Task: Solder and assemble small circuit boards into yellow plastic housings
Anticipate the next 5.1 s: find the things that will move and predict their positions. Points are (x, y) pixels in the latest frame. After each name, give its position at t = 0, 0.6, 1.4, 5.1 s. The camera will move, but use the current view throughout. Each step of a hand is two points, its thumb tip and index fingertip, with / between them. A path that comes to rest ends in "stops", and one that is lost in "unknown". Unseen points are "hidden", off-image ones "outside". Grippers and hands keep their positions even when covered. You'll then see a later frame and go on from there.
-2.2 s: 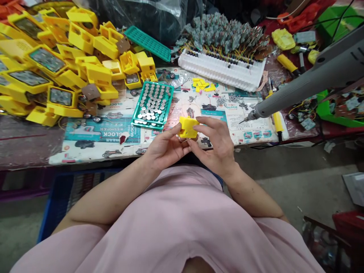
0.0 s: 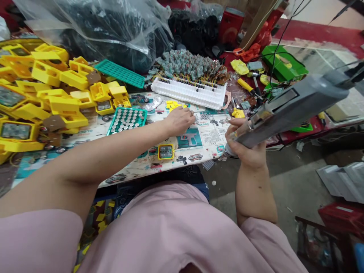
grey electric screwdriver: (284, 112) (247, 97) (261, 103) (205, 127)
left hand: (189, 123)/(190, 125) (175, 123)/(180, 124) (184, 120)/(185, 121) (59, 128)/(61, 119)
right hand: (228, 143)/(230, 122) (208, 138)/(214, 120) (224, 123)/(230, 116) unknown

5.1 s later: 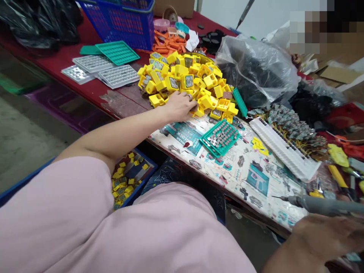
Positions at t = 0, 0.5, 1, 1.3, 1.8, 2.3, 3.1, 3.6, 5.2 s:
open yellow plastic housing: hidden (202, 111) (230, 161) (238, 174) (238, 178) (236, 179) (234, 173) (235, 160) (236, 170)
small grey and brown circuit board: hidden (204, 93) (224, 145) (220, 160) (217, 164) hidden hidden hidden (214, 163)
left hand: (193, 111)/(194, 105) (207, 88)/(206, 94) (229, 145)/(221, 150) (225, 161)/(216, 163) (221, 162)/(221, 160) (228, 183)/(220, 177) (224, 168)/(218, 166) (234, 157)/(235, 164) (267, 226)/(270, 225)

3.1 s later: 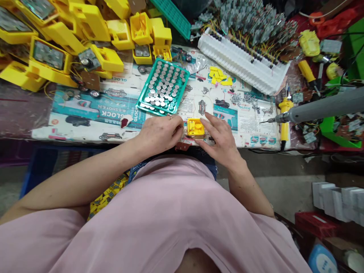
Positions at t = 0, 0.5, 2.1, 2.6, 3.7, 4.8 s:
open yellow plastic housing: (196, 127) (186, 113) (192, 124) hidden (192, 122) (193, 123)
yellow soldering gun: (285, 123) (285, 123) hidden (220, 127) (269, 137) (245, 143)
left hand: (181, 128)/(178, 128) (180, 111)/(191, 117) (233, 165)/(238, 161) (238, 93)/(235, 104) (186, 122)/(177, 121) (183, 119)/(177, 124)
right hand: (196, 140)/(197, 119) (229, 148)/(245, 139) unknown

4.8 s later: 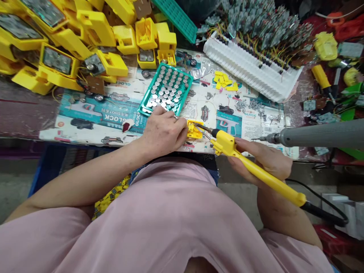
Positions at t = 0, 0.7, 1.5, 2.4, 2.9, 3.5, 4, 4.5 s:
yellow soldering gun: (247, 162) (241, 163) (247, 167) (274, 186) (281, 173) (236, 131) (221, 139) (221, 121)
small circuit board with yellow wires and round buzzer: hidden hidden hidden hidden hidden (206, 116) (186, 141) (189, 125)
left hand: (185, 125)/(179, 130) (186, 127)/(179, 132) (183, 128)/(179, 130) (285, 43)/(282, 57) (273, 39)/(268, 48) (199, 124)/(199, 126) (189, 150)/(193, 124) (180, 127)/(188, 116)
right hand: (229, 156)/(233, 141) (223, 158)/(228, 140) (229, 164)/(224, 151) (257, 175)/(267, 163) (266, 164)/(276, 148) (209, 133)/(216, 117) (193, 142)/(207, 122) (199, 125)/(208, 108)

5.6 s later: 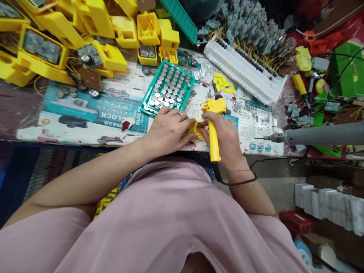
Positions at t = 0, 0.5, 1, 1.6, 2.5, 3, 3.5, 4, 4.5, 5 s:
yellow soldering gun: (213, 129) (216, 129) (211, 132) (215, 131) (247, 147) (278, 164) (269, 166) (258, 165) (247, 165) (246, 165)
left hand: (195, 133)/(193, 123) (195, 132)/(192, 124) (196, 133)/(193, 123) (191, 126)/(190, 124) (189, 120)/(189, 121) (190, 117)/(191, 119) (189, 122)/(188, 122) (189, 121)/(187, 122) (193, 121)/(187, 121) (194, 120)/(188, 122)
right hand: (203, 126)/(200, 117) (202, 127)/(203, 117) (203, 127)/(200, 118) (204, 128)/(203, 119) (226, 143)/(229, 135) (266, 159)/(282, 139) (253, 154)/(257, 140) (238, 154)/(254, 140) (224, 159)/(238, 159) (225, 161)/(234, 157)

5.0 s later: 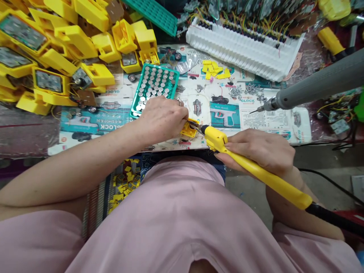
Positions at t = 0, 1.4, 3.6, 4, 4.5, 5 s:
yellow soldering gun: (242, 161) hidden hidden (250, 164) (245, 164) (252, 163)
left hand: (184, 117)/(181, 120) (183, 122)/(181, 119) (178, 126)/(178, 131) (179, 126)/(176, 131) stops

